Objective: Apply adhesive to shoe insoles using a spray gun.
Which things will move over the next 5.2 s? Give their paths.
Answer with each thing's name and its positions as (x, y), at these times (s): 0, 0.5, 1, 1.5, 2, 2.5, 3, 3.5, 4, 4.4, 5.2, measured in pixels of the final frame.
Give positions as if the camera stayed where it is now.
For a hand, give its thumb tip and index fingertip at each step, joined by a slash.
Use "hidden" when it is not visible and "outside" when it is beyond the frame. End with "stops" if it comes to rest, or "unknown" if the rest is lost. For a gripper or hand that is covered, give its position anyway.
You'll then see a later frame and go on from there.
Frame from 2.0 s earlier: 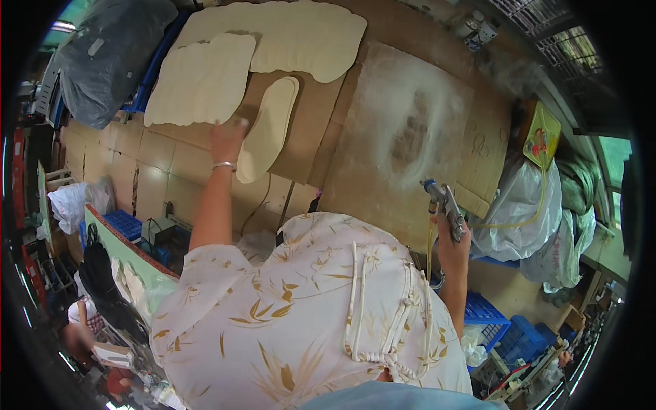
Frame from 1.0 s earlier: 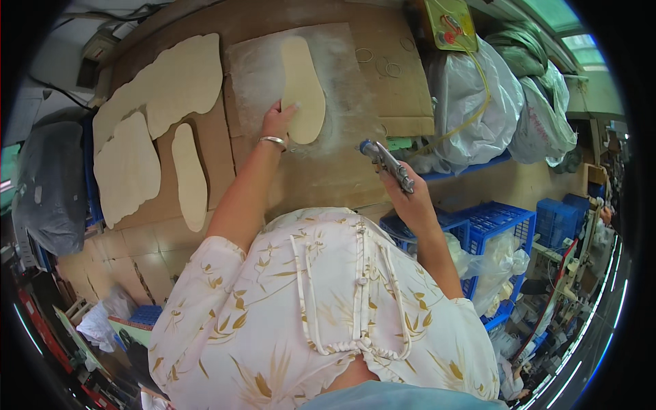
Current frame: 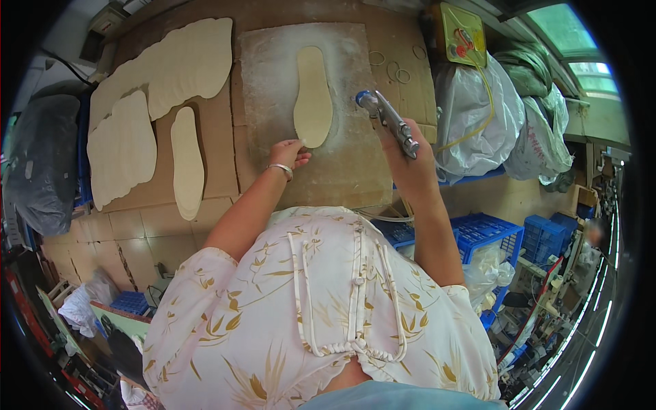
metal spray gun with blue nozzle: (386, 116) (386, 114) (386, 120) (383, 121) (383, 133) (384, 146) (386, 151) (389, 157) (381, 173) (389, 174) (380, 173)
right hand: (382, 133)/(389, 129) (380, 133)/(385, 125) (381, 139)/(388, 133) (379, 139)/(385, 134) (383, 150)/(389, 144) (384, 164)/(391, 156) (384, 169)/(392, 161) (384, 176)/(392, 168) (381, 192)/(388, 182) (387, 192)/(394, 184) (380, 193)/(385, 183)

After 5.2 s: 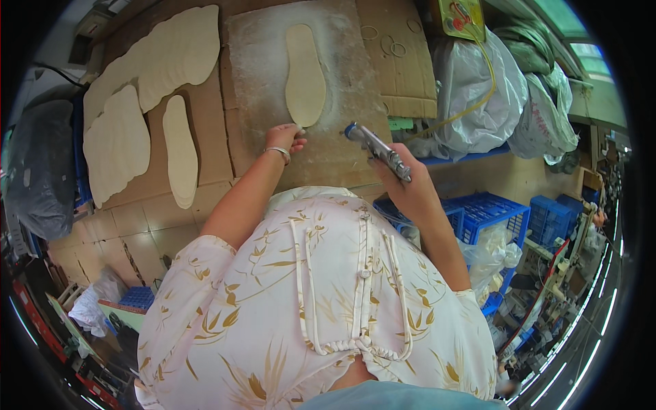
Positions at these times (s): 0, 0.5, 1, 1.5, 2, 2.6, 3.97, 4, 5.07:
metal spray gun with blue nozzle: (376, 147) (374, 138) (387, 141) (380, 142) (410, 131) (357, 129) (366, 137) (367, 140) (391, 142)
cream shoe insole: (304, 76) (305, 76) (305, 76) (305, 76) (299, 69) (141, 122) (138, 130) stops
cream shoe insole: (180, 152) (180, 152) (180, 152) (180, 152) (180, 152) (180, 152) (178, 141) (179, 140) (305, 77)
left hand: (297, 127)/(299, 127) (299, 129)/(301, 129) (298, 125)/(299, 126) (297, 122)/(297, 121) (283, 96)/(283, 99) (136, 160)/(136, 158) (198, 171)/(167, 165) (198, 172)/(168, 166) (297, 109)/(290, 104)
right hand: (376, 168)/(382, 158) (374, 159)/(381, 150) (385, 162)/(393, 153) (381, 163)/(387, 152) (408, 153)/(407, 146) (360, 146)/(361, 136) (372, 154)/(370, 147) (371, 155)/(370, 148) (388, 158)/(389, 145)

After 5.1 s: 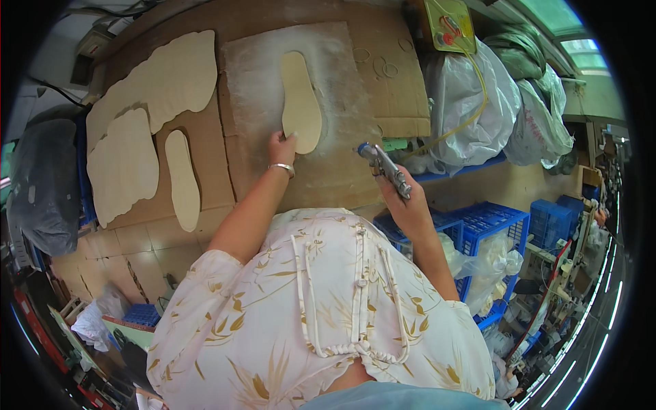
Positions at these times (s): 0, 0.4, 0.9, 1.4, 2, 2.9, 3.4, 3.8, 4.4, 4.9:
metal spray gun with blue nozzle: (383, 166) (365, 121) (359, 112) (364, 114) (370, 117) (369, 124) (366, 139) (373, 136) (376, 146) (368, 164)
left hand: (294, 133)/(288, 129) (296, 149)/(295, 150) (298, 149)/(297, 151) stops
right hand: (381, 182)/(383, 169) (361, 142)/(367, 132) (355, 129)/(364, 122) unknown

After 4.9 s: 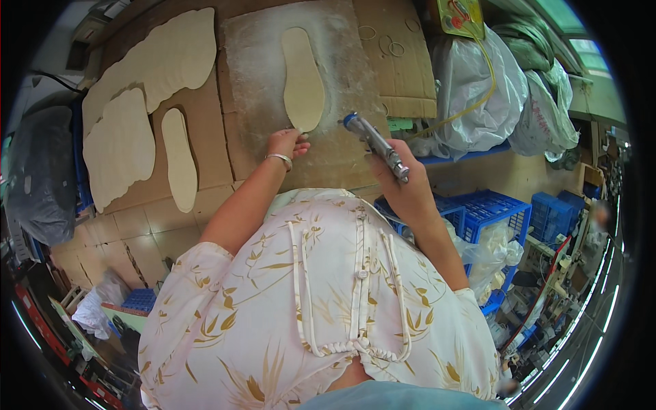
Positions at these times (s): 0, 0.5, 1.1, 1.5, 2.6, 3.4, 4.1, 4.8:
metal spray gun with blue nozzle: (374, 140) (373, 150) (377, 157) (370, 165) (376, 168) (381, 147) (373, 136) (354, 138)
cream shoe insole: (303, 80) (303, 79) (303, 80) (303, 81) (303, 80) (302, 80) (183, 83) (150, 131)
left hand: (299, 130)/(300, 133) (299, 130)/(301, 133) (299, 131)/(301, 133) (299, 131)/(301, 133) (298, 132)/(300, 133) (299, 130)/(300, 131) (168, 129)/(168, 128) (148, 178)/(150, 176)
right hand: (373, 161)/(381, 150) (374, 168)/(382, 156) (377, 177)/(385, 164) (372, 186)/(378, 172) (378, 187)/(384, 176) (382, 165)/(388, 151) (376, 155)/(374, 139) (358, 155)/(357, 139)

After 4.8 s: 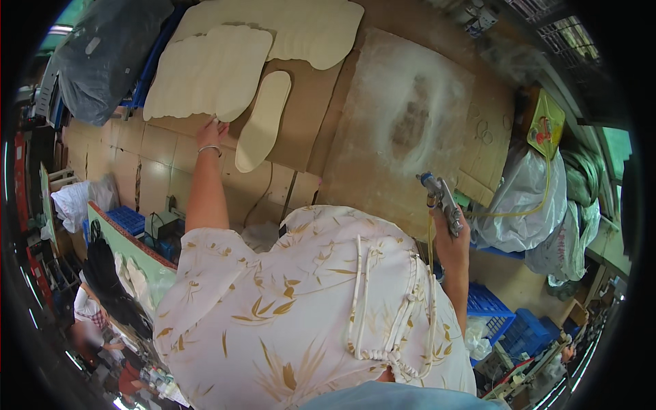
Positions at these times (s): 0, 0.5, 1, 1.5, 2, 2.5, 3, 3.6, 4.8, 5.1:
metal spray gun with blue nozzle: (440, 197) (439, 197) (447, 206) (464, 219) (479, 181) (479, 178) (477, 183) (475, 182) (476, 183) (471, 190)
cream shoe insole: (262, 122) (265, 114) (366, 98) (415, 117) stops
left hand: (215, 118)/(216, 117) (268, 150)/(238, 136) (337, 103)/(330, 88) (387, 141)/(379, 138) (384, 149)/(380, 153) stops
right hand: (437, 212)/(440, 199) (437, 213)/(439, 200) (442, 221)/(447, 209) (456, 231)/(463, 220) (473, 194)/(479, 187) (471, 189)/(476, 186) (469, 194)/(474, 191) (470, 195)/(474, 192) (468, 196)/(473, 193) (465, 204)/(470, 198)

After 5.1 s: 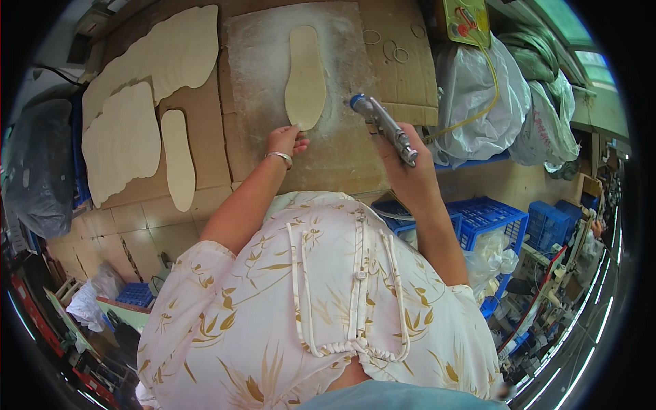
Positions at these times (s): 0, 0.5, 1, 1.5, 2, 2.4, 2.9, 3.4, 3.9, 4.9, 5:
metal spray gun with blue nozzle: (382, 123) (381, 128) (388, 131) (380, 138) (375, 150) (377, 151) (380, 157) (380, 162) (378, 172) (369, 166) (372, 167)
right hand: (380, 141)/(386, 132) (381, 145)/(387, 135) (381, 151)/(387, 142) (377, 159)/(384, 148) (375, 167)/(383, 157) (374, 172)/(383, 161) (376, 179)/(384, 168) (376, 184)/(385, 172) (378, 191)/(386, 179) (370, 188)/(378, 176) (371, 188)/(379, 176)

